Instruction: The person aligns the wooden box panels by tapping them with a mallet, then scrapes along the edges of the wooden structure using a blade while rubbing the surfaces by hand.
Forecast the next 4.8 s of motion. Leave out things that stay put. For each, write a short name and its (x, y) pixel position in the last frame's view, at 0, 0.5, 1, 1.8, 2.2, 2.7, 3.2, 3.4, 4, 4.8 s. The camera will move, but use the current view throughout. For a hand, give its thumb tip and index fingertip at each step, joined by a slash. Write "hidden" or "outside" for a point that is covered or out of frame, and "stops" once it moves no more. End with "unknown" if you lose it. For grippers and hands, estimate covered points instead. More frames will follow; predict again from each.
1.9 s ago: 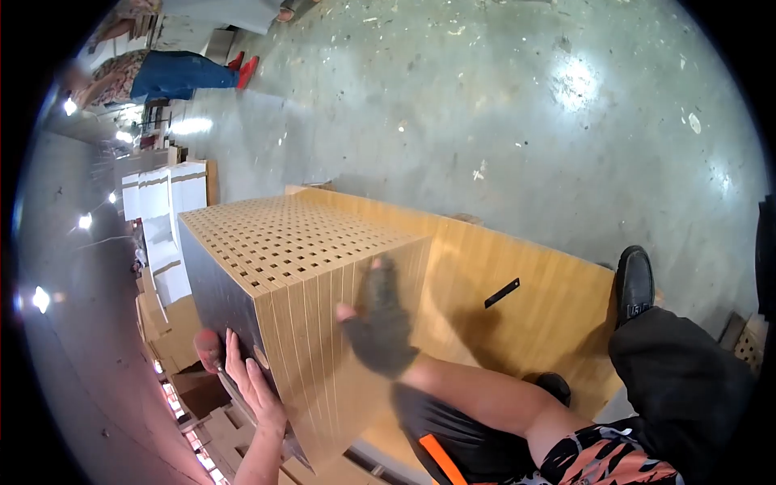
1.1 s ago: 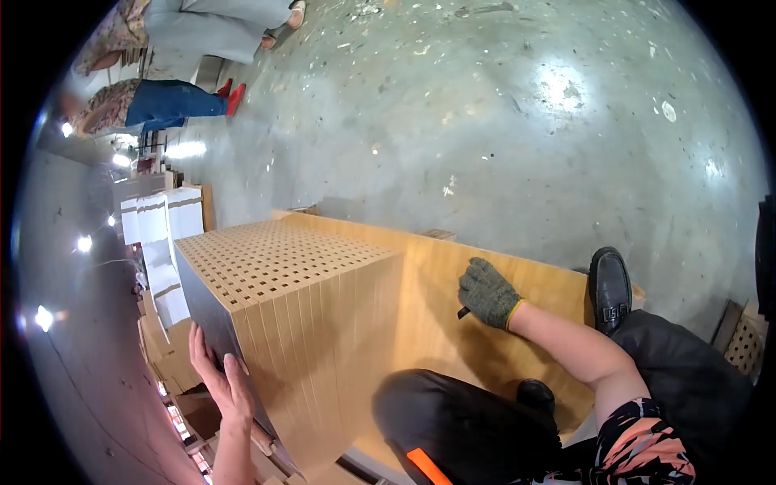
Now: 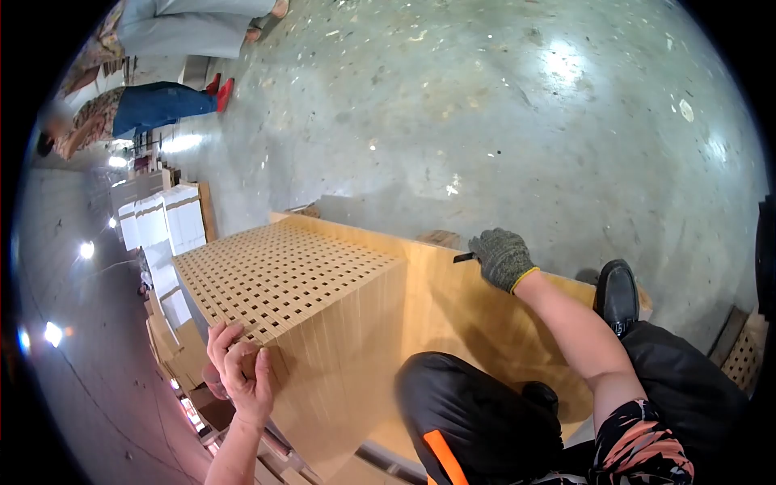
thin black metal blade: (467, 257) (400, 256) (318, 318) (388, 257) (377, 245) (401, 255) (339, 284) (266, 342) (411, 245) (321, 343)
left hand: (258, 351)/(250, 349) (275, 353)/(209, 319) (283, 356)/(206, 315) (279, 356)/(206, 314) (281, 355)/(204, 315) (280, 356)/(206, 314) (276, 353)/(202, 309) (275, 356)/(204, 311) (275, 359)/(206, 312) (290, 376)/(216, 341)
right hand: (478, 258)/(478, 248) (409, 268)/(412, 265) (352, 322)/(339, 304) (394, 270)/(388, 263) (388, 257)/(380, 243) (406, 269)/(407, 262) (340, 315)/(338, 287) (301, 354)/(283, 330) (411, 255)/(411, 245) (349, 345)/(334, 327)

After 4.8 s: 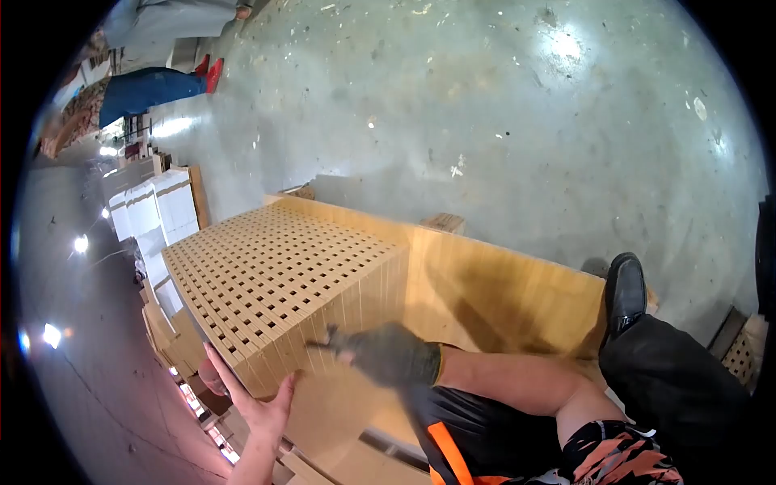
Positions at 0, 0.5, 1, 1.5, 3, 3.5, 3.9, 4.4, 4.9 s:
thin black metal blade: (323, 347) (405, 240) (403, 238) (403, 239) (296, 314) (271, 336) (452, 242) (446, 271) (446, 271)
left hand: (290, 378)/(210, 346) (289, 378)/(211, 344) (286, 380)/(210, 345) (288, 381)/(212, 347) (289, 378)/(209, 345) (285, 376)/(207, 346) (286, 377)/(211, 349) (278, 357)/(250, 347) (275, 357)/(250, 353)
right hand: (353, 344)/(336, 324) (410, 250)/(409, 239) (406, 245)/(401, 236) (403, 244)/(399, 234) (298, 380)/(291, 360) (277, 373)/(265, 355) (456, 252)/(453, 234) (464, 283)/(459, 265) (466, 284)/(461, 264)

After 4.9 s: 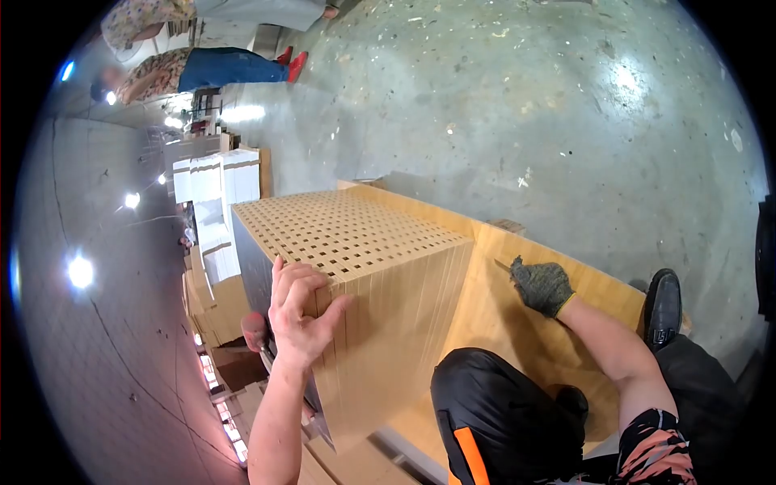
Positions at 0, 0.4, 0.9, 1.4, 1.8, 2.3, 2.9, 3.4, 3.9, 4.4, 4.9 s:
thin black metal blade: (504, 267) (505, 267) (505, 266) (477, 235) (474, 239) (474, 234) (443, 251) (432, 258) (325, 300) (410, 237) (260, 343)
left hand: (342, 299)/(323, 286) (344, 299)/(322, 288) (344, 323)/(268, 273) (300, 327)/(278, 287) (292, 321)/(280, 285) (294, 322)/(279, 286) (292, 322)/(281, 284) (294, 322)/(281, 284) (293, 323)/(281, 286) stops
right hand: (521, 281)/(519, 263) (521, 282)/(519, 264) (519, 282)/(518, 263) (483, 243)/(481, 240) (477, 252)/(476, 244) (484, 249)/(480, 235) (456, 261)/(450, 254) (439, 276)/(433, 253) (359, 309)/(357, 269) (382, 286)/(396, 252) (295, 350)/(279, 323)

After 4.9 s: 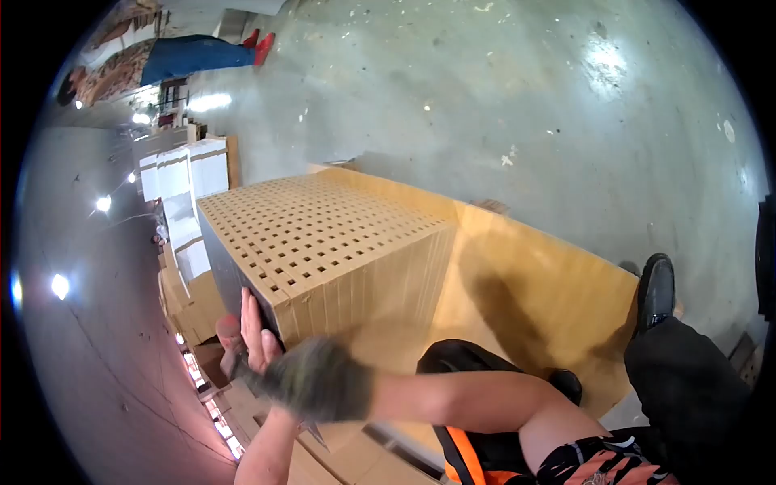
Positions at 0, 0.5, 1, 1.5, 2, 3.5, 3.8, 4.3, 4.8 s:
thin black metal blade: (235, 361) (316, 313) (449, 219) (460, 211) (392, 234) (456, 216) (398, 242) (392, 226) (448, 245)
right hand: (275, 365)/(253, 337) (346, 311)/(333, 283) (453, 229)/(451, 211) (466, 220)/(458, 202) (401, 261)/(399, 237) (466, 228)/(463, 221) (417, 264)/(416, 238) (371, 269)/(385, 241) (271, 359)/(238, 334)

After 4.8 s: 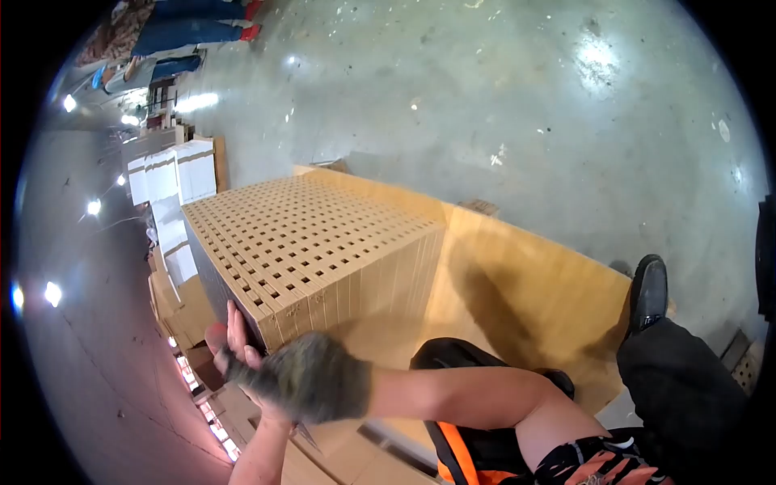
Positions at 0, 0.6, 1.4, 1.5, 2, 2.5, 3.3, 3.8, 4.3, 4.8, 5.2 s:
thin black metal blade: (435, 252) (487, 269) (487, 269) (487, 269) (487, 269) (487, 269) (487, 269) (487, 269) (483, 264) (478, 259) (478, 260)
right hand: (258, 373)/(223, 351) (429, 262)/(440, 234) (436, 222)/(431, 214) (440, 229)/(431, 221) (445, 201)/(430, 202) (400, 207)/(396, 210) (337, 263)/(333, 225) (414, 261)/(412, 226) (451, 238)/(436, 227) (484, 268)/(488, 253) (487, 256)/(488, 253)

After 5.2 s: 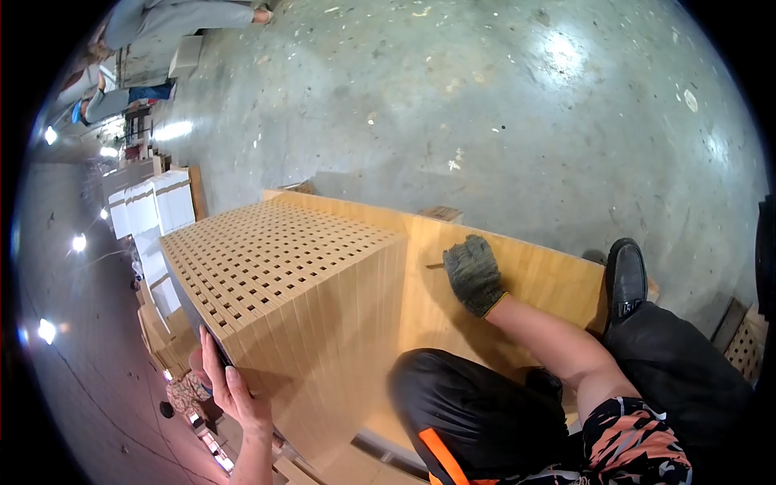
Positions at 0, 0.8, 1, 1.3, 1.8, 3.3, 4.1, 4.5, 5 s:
thin black metal blade: (436, 266) (353, 260) (332, 258) (326, 280) (251, 335) hidden (399, 229) (366, 230) (326, 268)
right hand: (449, 261)/(450, 258) (370, 287)/(360, 274) (355, 291)/(337, 267) (346, 301)/(337, 282) (293, 362)/(265, 328) (241, 389)/(234, 356) (399, 252)/(389, 236) (364, 266)/(357, 240) (335, 296)/(336, 267)

